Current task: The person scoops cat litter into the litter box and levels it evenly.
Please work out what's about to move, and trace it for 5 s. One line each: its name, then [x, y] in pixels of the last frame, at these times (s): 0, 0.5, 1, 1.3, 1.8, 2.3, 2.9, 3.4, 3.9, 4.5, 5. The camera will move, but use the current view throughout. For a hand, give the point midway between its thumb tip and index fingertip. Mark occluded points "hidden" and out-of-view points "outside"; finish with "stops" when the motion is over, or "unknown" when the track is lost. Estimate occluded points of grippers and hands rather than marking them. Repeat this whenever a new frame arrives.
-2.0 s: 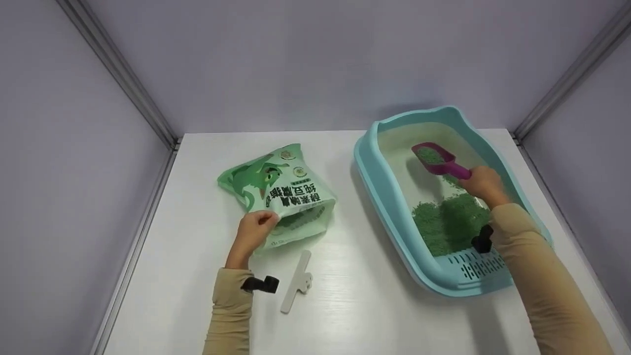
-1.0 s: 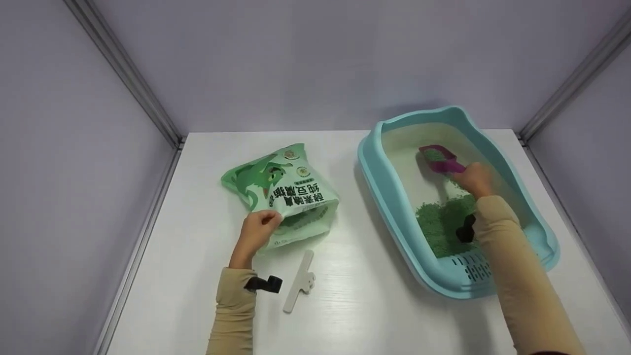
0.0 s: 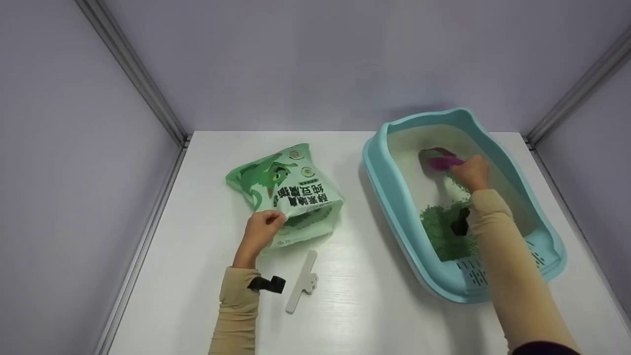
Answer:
magenta plastic scoop: [445, 162] [446, 162] [453, 173] [461, 179] [476, 189] [488, 200] [502, 205] [502, 201] [492, 209] [480, 207] [467, 201]
right hand: [457, 170] [462, 169] [471, 179] [476, 186] [491, 198] [505, 207] [526, 209] [524, 210] [515, 219] [502, 222] [493, 221]

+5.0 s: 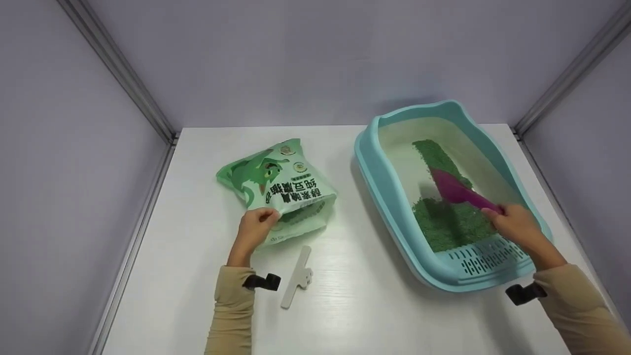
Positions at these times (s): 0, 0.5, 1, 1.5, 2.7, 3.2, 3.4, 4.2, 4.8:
magenta plastic scoop: [458, 192] [447, 184] [440, 187] [432, 182] [404, 196] [387, 206] [383, 207] [368, 223] [352, 233]
right hand: [483, 212] [474, 210] [467, 215] [459, 214] [436, 226] [421, 233] [417, 235] [403, 249] [387, 253]

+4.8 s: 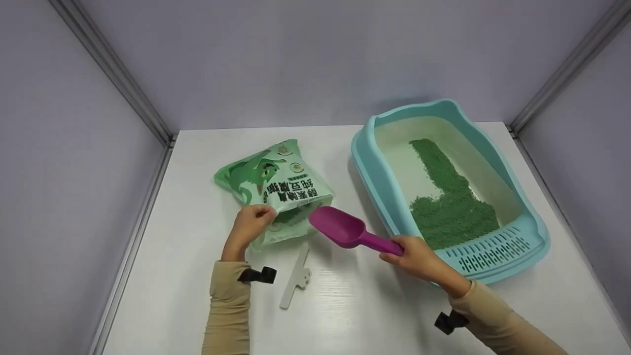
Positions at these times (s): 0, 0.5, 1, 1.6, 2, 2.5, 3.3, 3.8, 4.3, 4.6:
magenta plastic scoop: [348, 232] [338, 233] [329, 235] [327, 234] [325, 235] [324, 233] [315, 227] [307, 224] stops
right hand: [384, 252] [372, 253] [359, 250] [354, 250] [352, 253] [348, 249] [336, 239] [327, 237] stops

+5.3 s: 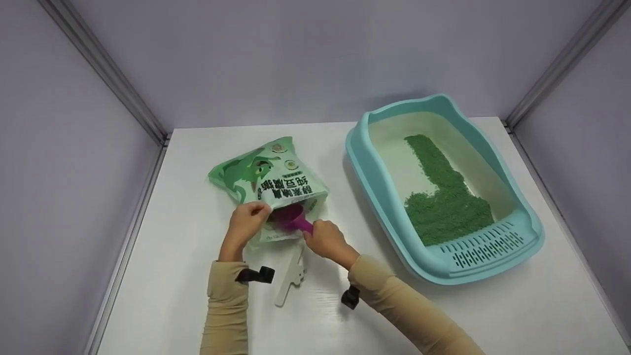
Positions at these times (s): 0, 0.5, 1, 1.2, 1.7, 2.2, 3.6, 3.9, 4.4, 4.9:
magenta plastic scoop: [294, 219] [292, 218] [291, 218] [292, 219] [297, 224] [304, 225] [321, 238] [324, 236] [327, 236] [330, 234]
right hand: [310, 232] [308, 231] [307, 233] [309, 236] [317, 244] [324, 247] [356, 266] [362, 263] [364, 262] [368, 263]

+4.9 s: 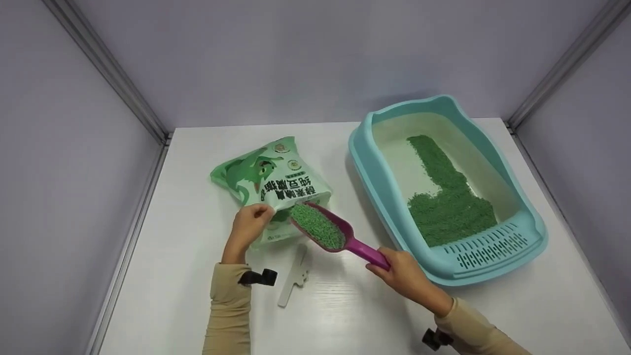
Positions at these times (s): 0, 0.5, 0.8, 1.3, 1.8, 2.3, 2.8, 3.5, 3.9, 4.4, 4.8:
magenta plastic scoop: [334, 235] [339, 229] [344, 224] [359, 216] [385, 198] [405, 187] [414, 181] [428, 174] [438, 161] [444, 154] [443, 151]
right hand: [372, 263] [379, 259] [381, 254] [397, 251] [418, 235] [433, 225] [443, 219] [455, 210] [461, 195] [465, 183] [464, 178]

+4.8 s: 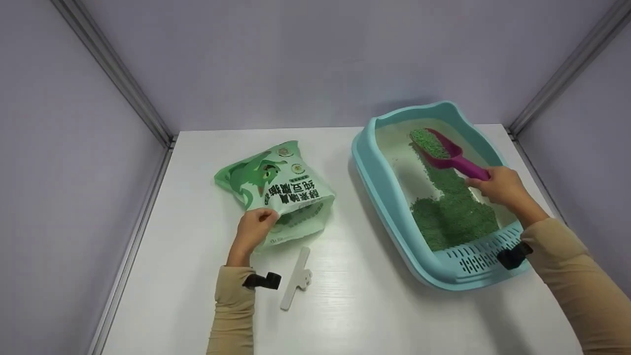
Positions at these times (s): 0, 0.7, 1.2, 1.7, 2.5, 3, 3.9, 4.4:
magenta plastic scoop: [447, 156] [442, 152] [439, 152] [434, 157] [429, 161] [426, 159] [436, 170] [443, 178]
right hand: [468, 183] [459, 176] [453, 176] [448, 176] [444, 175] [444, 169] [450, 179] [459, 186]

